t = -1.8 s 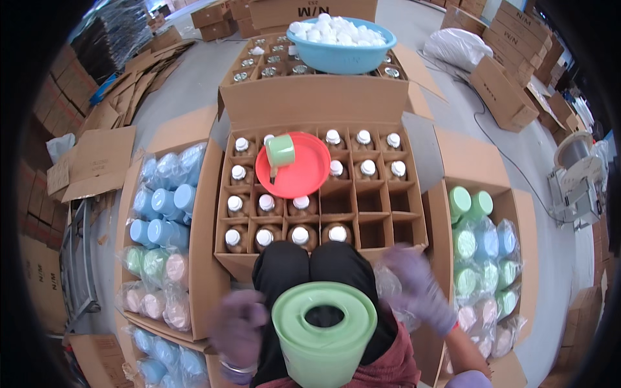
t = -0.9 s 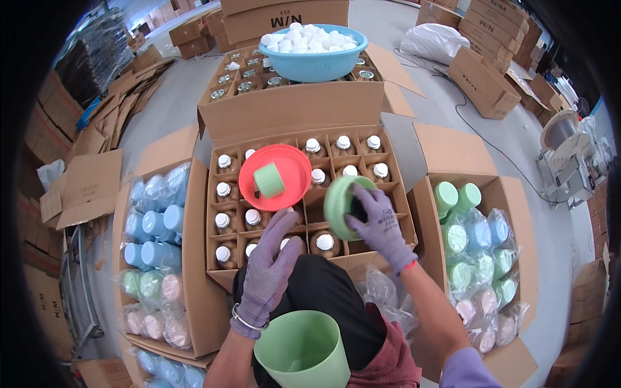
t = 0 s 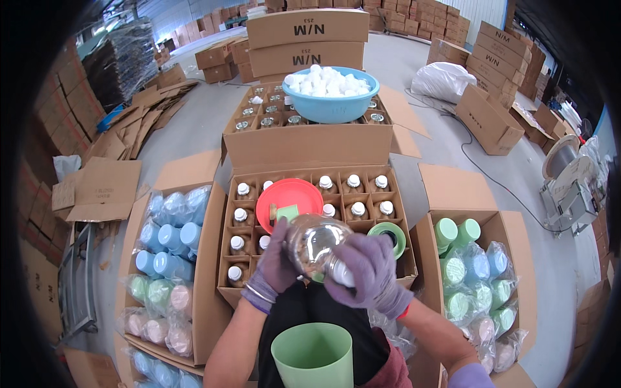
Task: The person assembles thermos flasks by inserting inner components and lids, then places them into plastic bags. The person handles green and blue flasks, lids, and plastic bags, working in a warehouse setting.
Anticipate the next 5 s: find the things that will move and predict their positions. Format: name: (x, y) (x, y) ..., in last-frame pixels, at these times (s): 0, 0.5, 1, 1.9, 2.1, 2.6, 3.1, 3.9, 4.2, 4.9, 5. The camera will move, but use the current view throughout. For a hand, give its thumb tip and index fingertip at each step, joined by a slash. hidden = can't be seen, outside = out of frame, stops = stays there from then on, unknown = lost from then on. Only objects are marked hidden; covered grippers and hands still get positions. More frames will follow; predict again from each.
green flask shell: (312, 359) (293, 384) (276, 380) (291, 386) (292, 384) (303, 349) (294, 337) (322, 376) (322, 376) (326, 381) (321, 377)
green flask base: (388, 239) (388, 239) (388, 239) (388, 239) (388, 239) (388, 239) (388, 239) (312, 233) (313, 326) (319, 334) (320, 329)
silver glass liner with white stopper: (318, 248) (247, 359) (264, 364) (305, 373) (314, 373) (340, 323) (338, 338) (334, 362) (334, 362) hidden hidden
left hand: (279, 219)/(312, 221) (255, 369)/(247, 336) (263, 378)/(245, 349) (305, 369)/(291, 334) (312, 369)/(294, 332) (326, 346)/(291, 303) (275, 326)/(274, 304) (303, 260)/(300, 236) (301, 364)/(312, 328) (315, 370)/(314, 336) (301, 338)/(308, 312)
right hand: (329, 278)/(335, 248) outside/(348, 376) outside/(306, 372) outside/(288, 380) outside/(286, 369) (323, 367)/(343, 286) (358, 371)/(352, 346) (343, 248)/(318, 280) (359, 291)/(342, 285) (340, 332)/(320, 328) (346, 359)/(331, 341)

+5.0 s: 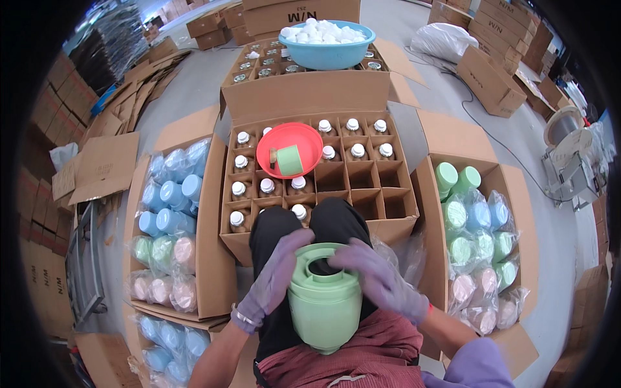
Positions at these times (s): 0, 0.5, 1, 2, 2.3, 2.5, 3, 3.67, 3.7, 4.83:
green flask shell: (325, 310) (378, 325) (366, 298) (341, 259) (215, 161) (222, 163) (232, 144) (305, 288) (309, 291) (322, 322)
green flask base: (324, 268) (412, 305) (409, 284) (379, 235) (169, 141) (188, 163) (195, 138) (285, 342) (291, 342) hidden
green cup lid: (288, 160) (288, 160) (288, 160) (288, 160) (288, 160) (289, 163) (284, 157) (332, 223) (331, 227) (318, 262)
silver glass liner with white stopper: hidden hidden hidden hidden (267, 182) (260, 160) hidden hidden hidden hidden
clear plastic bag: (384, 254) (384, 254) (384, 254) (384, 254) (384, 254) (384, 254) (384, 254) (384, 254) (384, 254) (334, 163)
left hand: (304, 265)/(310, 239) (364, 358)/(363, 336) (345, 299)/(350, 284) (309, 267)/(311, 248) (229, 200)/(215, 184) (225, 186)/(222, 176) (235, 177)/(237, 166) (320, 264)/(320, 200) (319, 274)/(315, 210) (318, 168)/(317, 161)
right hand: (351, 287)/(335, 267) (402, 299)/(398, 269) (420, 258)/(402, 245) (386, 224)/(383, 237) (297, 165)/(289, 140) (292, 172)/(279, 157) (279, 187)/(299, 153) (315, 197)/(323, 217) (310, 205)/(324, 220) (352, 151)/(350, 139)

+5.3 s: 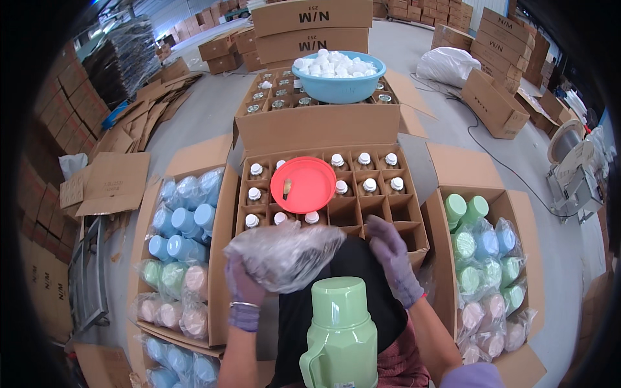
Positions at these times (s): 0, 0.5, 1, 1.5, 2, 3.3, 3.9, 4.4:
green flask shell: (342, 354) (342, 354) (342, 354) (334, 355) (199, 282) (198, 248) stops
green cup lid: (340, 301) (340, 301) (340, 301) (320, 311) (139, 277) (199, 243) stops
clear plastic bag: (286, 256) (306, 256) (330, 326) (333, 338) (195, 285) (197, 246) stops
blue flask shell: (192, 251) (192, 251) (192, 251) (192, 251) (192, 251) (173, 221) (184, 251) (263, 212)
blue cup lid: (177, 246) (177, 246) (177, 246) (177, 246) (177, 246) hidden (314, 192) hidden
left hand: (243, 252)/(253, 241) (281, 297)/(283, 290) outside/(292, 382) (304, 368)/(300, 354) (202, 323)/(204, 313) (172, 224)/(156, 225) (186, 247)/(173, 244) (228, 290)/(230, 269)
right hand: (367, 248)/(371, 217) (370, 254)/(368, 248) (383, 382)/(376, 381) (385, 387)/(379, 381) (265, 298)/(254, 282) (232, 260)/(230, 231) (311, 200)/(311, 184) (296, 162)/(294, 156)

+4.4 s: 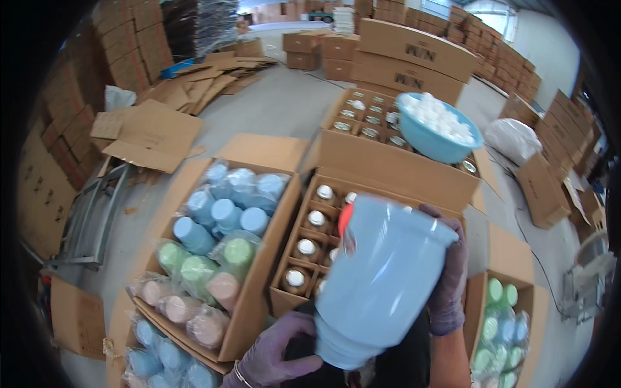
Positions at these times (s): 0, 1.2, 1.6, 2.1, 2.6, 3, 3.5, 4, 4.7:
blue flask shell: (378, 281) outside outside outside outside outside outside outside outside
blue flask base: (408, 209) (413, 363) (414, 272) (423, 284) stops
silver glass liner with white stopper: (365, 296) (365, 296) (365, 296) (361, 298) (421, 284) (398, 353) outside (412, 379) (394, 383)
left hand: (303, 348)/(303, 319) (390, 378)/(397, 342) (396, 283)/(392, 259) (348, 258)/(345, 251) (362, 249)/(392, 252) (386, 339)/(387, 291) (279, 379)/(282, 362) (332, 369)/(340, 350) outside/(365, 371)
right hand: (439, 247)/(421, 227) (430, 363)/(436, 324) (411, 289)/(428, 259) (354, 306)/(354, 292) (434, 296)/(456, 269) (430, 366)/(435, 342) outside outside/(449, 369) (424, 304)/(429, 293)

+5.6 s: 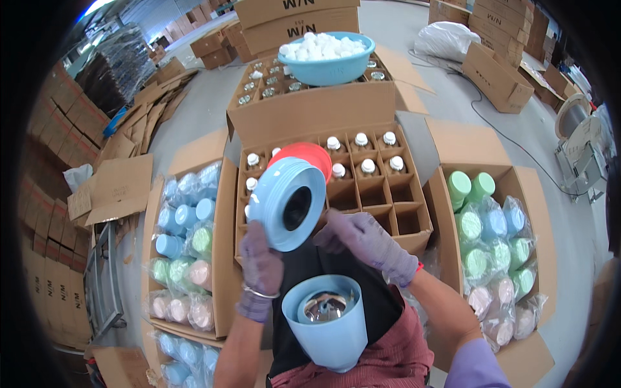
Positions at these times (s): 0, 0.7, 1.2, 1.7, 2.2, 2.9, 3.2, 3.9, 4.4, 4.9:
blue flask shell: (327, 332) (333, 337) (379, 350) (371, 342) (340, 373) (336, 349) (340, 334) (331, 262) (216, 181) (259, 163)
blue flask base: (289, 204) (323, 303) (422, 323) (419, 319) (374, 348) (380, 330) (379, 308) (393, 248) (186, 173) (228, 147)
blue cup lid: (297, 175) (297, 175) (297, 175) (297, 175) (297, 175) (297, 175) (297, 175) (297, 175) (303, 177) (314, 189)
silver glass liner with white stopper: (324, 307) hidden hidden hidden hidden hidden hidden hidden (270, 203) hidden
left hand: (277, 239)/(267, 220) (326, 347)/(320, 302) (350, 338)/(356, 325) (360, 347)/(363, 327) (332, 324)/(349, 326) (329, 306)/(343, 301) (322, 299)/(338, 299) (316, 277)/(325, 253) (225, 209)/(226, 199) (256, 201)/(268, 188)
right hand: (330, 218)/(326, 226) (332, 277)/(316, 282) (406, 333)/(412, 299) (412, 326)/(403, 290) (391, 365)/(375, 358) (404, 325)/(381, 327) (390, 327)/(388, 319) (379, 240)/(380, 253) (312, 195)/(318, 175) (324, 189)/(328, 162)

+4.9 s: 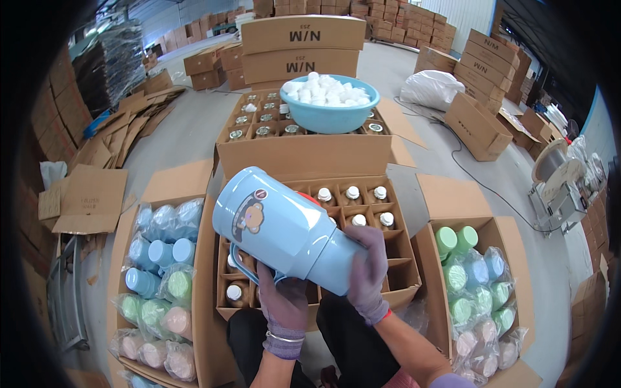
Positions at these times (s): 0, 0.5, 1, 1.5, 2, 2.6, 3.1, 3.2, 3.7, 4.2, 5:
blue flask shell: (274, 225) outside outside outside outside outside outside (428, 358) (493, 236) (494, 246) (486, 237)
blue flask base: (231, 197) hidden hidden hidden hidden outside hidden hidden hidden hidden hidden
blue cup lid: (338, 262) (356, 331) (354, 353) (354, 353) (354, 353) (354, 353) (342, 352) (411, 301) (518, 229) (511, 232) (490, 219)
clear plastic bag: hidden hidden (408, 317) (405, 254) (331, 291) (335, 375) (362, 378) (427, 344) (500, 236) (501, 242) (488, 230)
left hand: (258, 262)/(268, 245) (271, 319)/(269, 301) (233, 337)/(236, 321) (386, 238)/(382, 228) (285, 337)/(281, 327) outside outside outside (346, 349)/(354, 351) (353, 348)/(365, 351) (346, 350)/(360, 354)
right hand: (340, 258)/(345, 229) (361, 257)/(357, 262) (412, 306)/(409, 304) (459, 245)/(463, 229) (377, 303)/(379, 285) outside outside/(395, 372) (471, 331)/(459, 324) (492, 245)/(498, 245) (488, 258)/(494, 256) (472, 256)/(477, 253)

